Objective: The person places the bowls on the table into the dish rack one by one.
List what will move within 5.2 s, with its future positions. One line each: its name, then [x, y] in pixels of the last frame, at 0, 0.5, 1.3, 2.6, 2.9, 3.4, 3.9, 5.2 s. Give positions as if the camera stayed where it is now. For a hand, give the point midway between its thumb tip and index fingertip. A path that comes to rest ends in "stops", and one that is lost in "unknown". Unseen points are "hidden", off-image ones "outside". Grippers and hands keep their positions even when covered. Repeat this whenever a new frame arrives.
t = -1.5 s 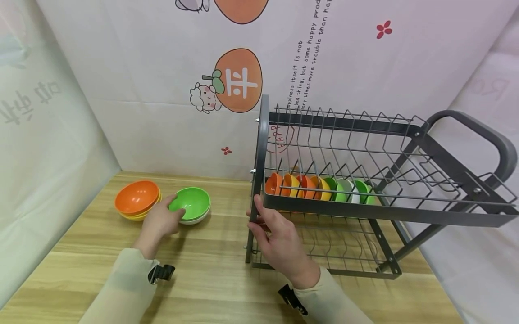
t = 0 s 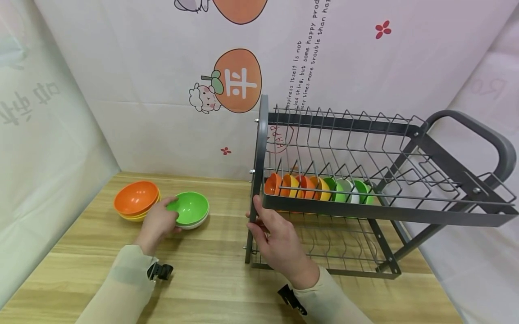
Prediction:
green plastic bowl: [187, 209] [187, 208] [193, 204] [224, 238] [238, 253] [263, 254] [297, 235] [277, 228]
left hand: [181, 205] [180, 202] [184, 199] [216, 228] [231, 239] [250, 241] [255, 220] [258, 217]
right hand: [257, 214] [257, 214] [256, 214] [265, 233] [265, 247] [288, 242] [305, 228] [272, 224]

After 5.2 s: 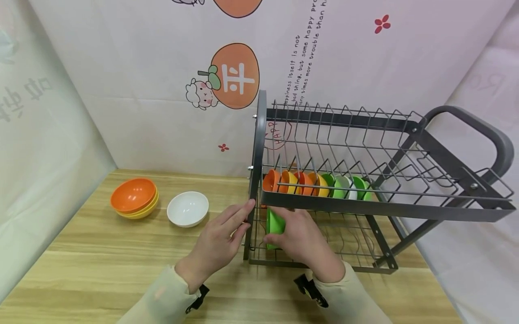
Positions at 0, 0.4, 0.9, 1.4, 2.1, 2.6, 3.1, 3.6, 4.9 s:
green plastic bowl: [276, 225] [272, 228] [273, 228] [275, 228] [284, 215] stops
white plastic bowl: [187, 209] [187, 209] [187, 209] [187, 209] [187, 209] [189, 208] [189, 209] [188, 208] [210, 215]
left hand: [257, 214] [256, 215] [257, 214] [257, 214] [191, 194] [186, 203] [184, 207] [182, 209] [202, 213]
right hand: [270, 221] [273, 219] [273, 220] [276, 210] [255, 207] stops

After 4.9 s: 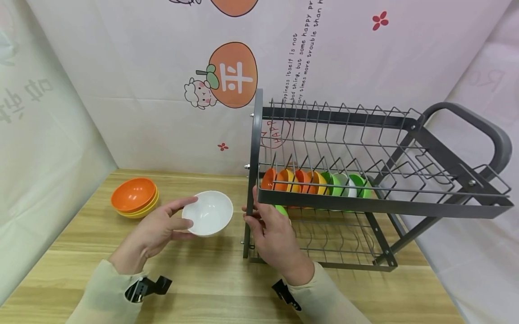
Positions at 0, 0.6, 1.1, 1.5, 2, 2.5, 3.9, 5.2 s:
white plastic bowl: [208, 213] [212, 223] [217, 233] [230, 248] [239, 253] [312, 236] [296, 225] [295, 227]
left hand: [201, 212] [205, 220] [211, 228] [220, 241] [229, 243] [245, 219] [256, 217] [256, 217]
right hand: [253, 205] [254, 205] [263, 224] [254, 244] [259, 248] [317, 234] [294, 223] [290, 224]

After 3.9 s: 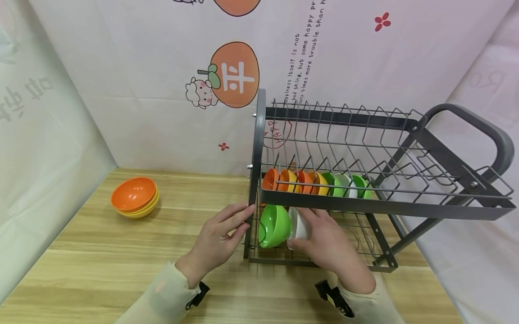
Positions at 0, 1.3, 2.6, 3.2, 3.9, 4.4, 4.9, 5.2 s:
left hand: [257, 217] [257, 217] [246, 213] [218, 197] [155, 190] [130, 192] [126, 197] [125, 196]
right hand: [295, 224] [291, 224] [278, 208] [255, 205] stops

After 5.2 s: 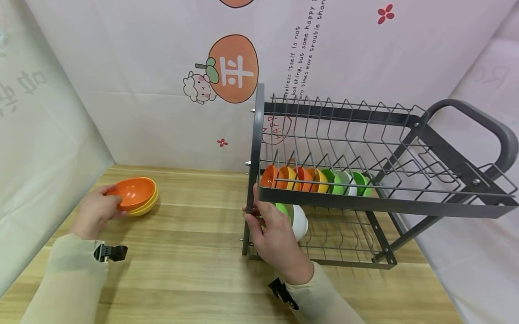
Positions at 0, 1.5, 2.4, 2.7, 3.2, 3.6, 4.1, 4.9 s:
orange plastic bowl: [131, 193] [139, 188] [187, 217] [198, 226] [225, 246] [239, 256] [265, 254] [342, 224]
left hand: [122, 193] [128, 186] [179, 211] [190, 217] [216, 235] [229, 242] [236, 226] [255, 216]
right hand: [254, 203] [254, 202] [255, 202] [258, 211] [256, 244] [258, 250] [284, 247] [343, 223]

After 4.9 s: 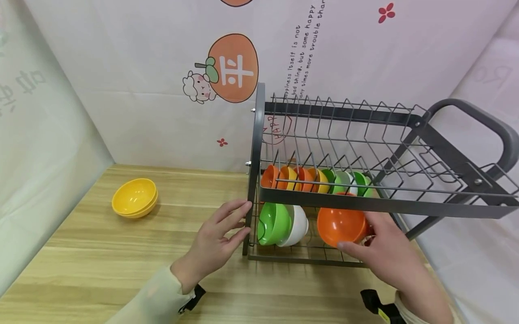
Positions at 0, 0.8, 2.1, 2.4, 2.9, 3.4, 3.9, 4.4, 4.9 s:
orange plastic bowl: [343, 224] [316, 226] stops
left hand: [256, 217] [255, 213] [254, 213] [254, 213] [254, 213] [255, 213] [239, 204] [230, 199] [196, 191]
right hand: [344, 223] [313, 220] [305, 222] [305, 222] [310, 226] [296, 211] [259, 214] [251, 206] [250, 206]

